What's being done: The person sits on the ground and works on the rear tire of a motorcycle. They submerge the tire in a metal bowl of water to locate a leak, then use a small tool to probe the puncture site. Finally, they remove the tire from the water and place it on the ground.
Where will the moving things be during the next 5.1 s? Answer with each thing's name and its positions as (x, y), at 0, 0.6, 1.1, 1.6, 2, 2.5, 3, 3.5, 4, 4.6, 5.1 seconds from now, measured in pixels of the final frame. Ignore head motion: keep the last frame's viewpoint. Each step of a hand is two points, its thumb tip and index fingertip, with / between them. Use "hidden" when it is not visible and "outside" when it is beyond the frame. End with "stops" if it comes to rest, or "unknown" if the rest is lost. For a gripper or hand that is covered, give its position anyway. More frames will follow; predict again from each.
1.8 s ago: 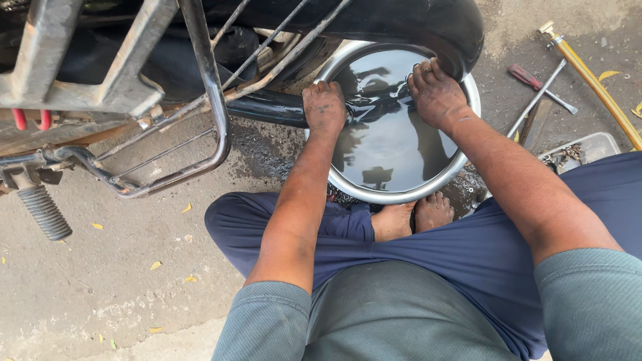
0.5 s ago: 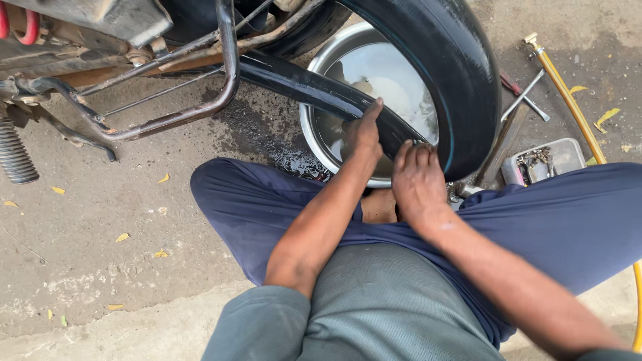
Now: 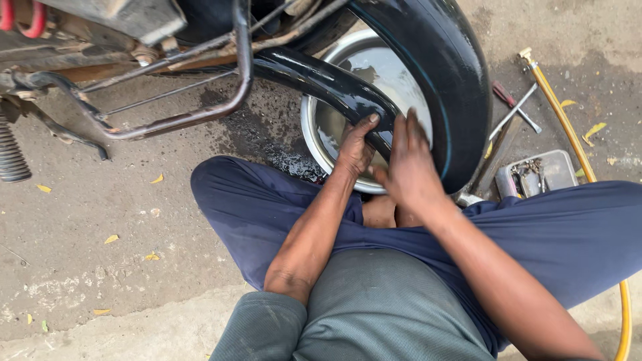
black rubber inner tube: (461, 125) (465, 116) (456, 96) (445, 99) (442, 98) (441, 98) (442, 98) (441, 98) (447, 97) (438, 76) (425, 57)
left hand: (377, 119)/(375, 109) (369, 115)/(359, 112) (356, 123)/(352, 94) (350, 114)/(345, 98) (344, 105)/(339, 94) (345, 105)/(336, 91) (344, 104)/(337, 91) (341, 104)/(339, 93) (357, 118)/(346, 95) (353, 127)/(347, 105) (345, 117)/(326, 112)
right hand: (373, 173)/(399, 119) (392, 142)/(404, 119) (404, 122)/(405, 105) (400, 113)/(400, 87) (401, 109)/(396, 90) (401, 110)/(397, 88) (400, 113)/(396, 90) (399, 114)/(398, 96) (392, 127)/(402, 103) (416, 89)/(383, 98) (396, 79)/(379, 72)

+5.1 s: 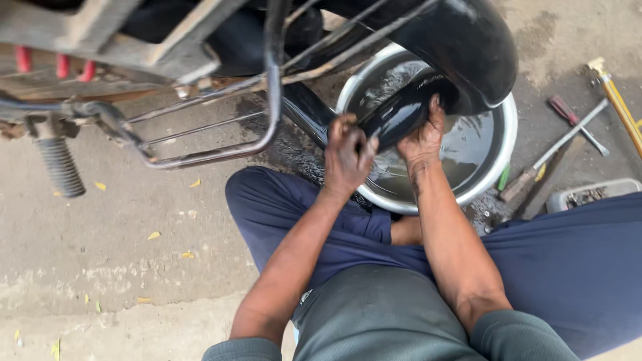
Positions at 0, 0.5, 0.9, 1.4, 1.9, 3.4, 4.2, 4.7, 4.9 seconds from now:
black rubber inner tube: (471, 75) (479, 78) (444, 77) (431, 78) (433, 77) (438, 75) stops
left hand: (379, 137)/(359, 130) (407, 85)/(391, 105) (370, 168)/(356, 132) (371, 173)/(346, 137) (374, 170)/(347, 136) (381, 169)/(350, 138) (381, 169)/(352, 142) (380, 167)/(352, 139) (381, 166)/(351, 136)
right hand: (437, 95)/(418, 87) (444, 96)/(422, 87) (416, 105)/(375, 89) (406, 112)/(390, 124) (428, 143)/(444, 129) (420, 144)/(413, 138) (391, 155)/(392, 145) (449, 127)/(461, 116) (433, 149)/(451, 142)

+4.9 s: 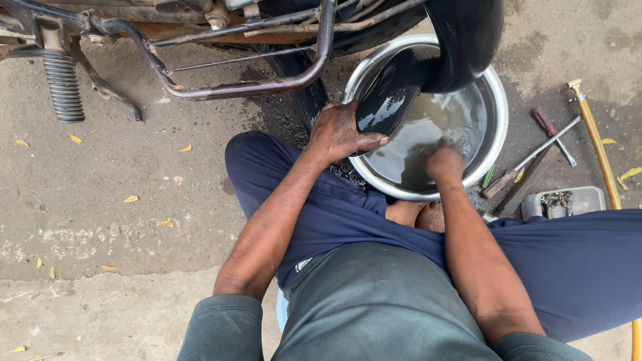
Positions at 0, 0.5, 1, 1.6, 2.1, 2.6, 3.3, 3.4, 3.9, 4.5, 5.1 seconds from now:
black rubber inner tube: (454, 60) (456, 58) (457, 58) (457, 58) (457, 59) (455, 58) (460, 54) (459, 55) (460, 55) (459, 55) (470, 37)
right hand: (426, 145)/(443, 141) (401, 136)/(397, 111) (427, 133)/(421, 122) (394, 147)/(390, 124) (387, 144)/(384, 121) (421, 135)/(425, 126) (396, 129)/(386, 115) (401, 127)/(391, 112) (422, 116)/(415, 109) (436, 123)/(438, 119) (435, 91)/(424, 85)

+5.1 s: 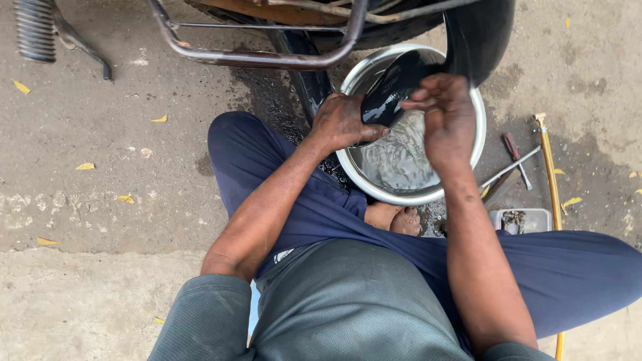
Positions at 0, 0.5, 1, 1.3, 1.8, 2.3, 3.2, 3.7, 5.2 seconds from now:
black rubber inner tube: (469, 55) (461, 64) (429, 53) (438, 64) (431, 60) stops
metal scissors: hidden hidden hidden (487, 271) (487, 271) (509, 293) (555, 341) (567, 323) (503, 257)
left hand: (384, 137)/(359, 109) (383, 137)/(361, 110) (354, 129)/(330, 111) (354, 111)/(346, 81) (356, 113)/(342, 88) (359, 114)/(340, 87) (354, 110)/(335, 85) (353, 110)/(338, 84) (360, 114)/(340, 89)
right hand: (433, 99)/(425, 92) (474, 148)/(475, 136) outside outside (514, 269)/(541, 291) (481, 237)/(491, 242) (517, 296)/(516, 299) (539, 278)/(537, 278) (510, 267)/(502, 267)

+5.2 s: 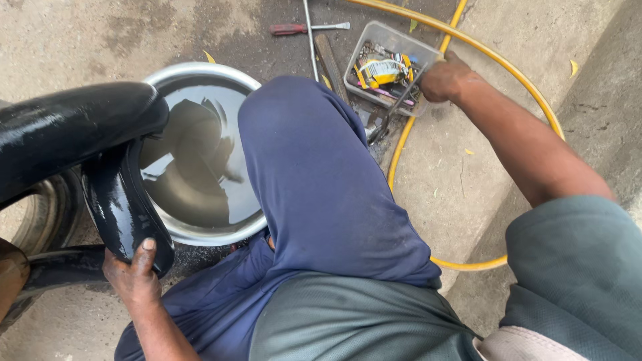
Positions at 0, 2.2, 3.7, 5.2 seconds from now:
black rubber inner tube: (122, 120) (128, 108) (107, 122) (113, 122)
metal scissors: (403, 97) (357, 91) stops
left hand: (150, 238)/(132, 226) (192, 202)/(165, 206) (188, 207)/(164, 208) (193, 211)/(163, 211)

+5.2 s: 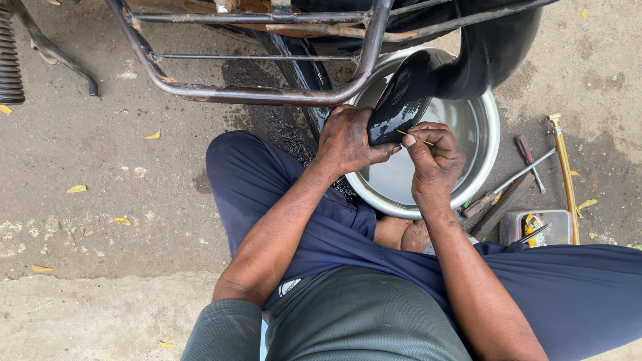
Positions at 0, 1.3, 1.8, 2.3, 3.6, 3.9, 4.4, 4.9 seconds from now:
black rubber inner tube: (476, 68) (476, 66) (473, 65) (473, 64) (463, 83) (455, 91) (549, 121) (528, 167)
thin wooden pick: (414, 137) (404, 136) (388, 132) hidden hidden hidden (503, 188) (503, 188)
left hand: (394, 151)/(374, 124) (387, 151)/(372, 127) (388, 151)/(370, 128) (385, 149)/(368, 127) (379, 152)/(362, 121) (360, 151)/(346, 123) (382, 146)/(367, 117) (415, 249)/(445, 179)
right hand: (408, 139)/(413, 140) (394, 132)/(404, 132) (387, 136)/(392, 130) (397, 132)/(401, 127) (429, 118)/(444, 117) (425, 114)/(463, 102) (534, 153)/(597, 130) (517, 207)/(620, 154)

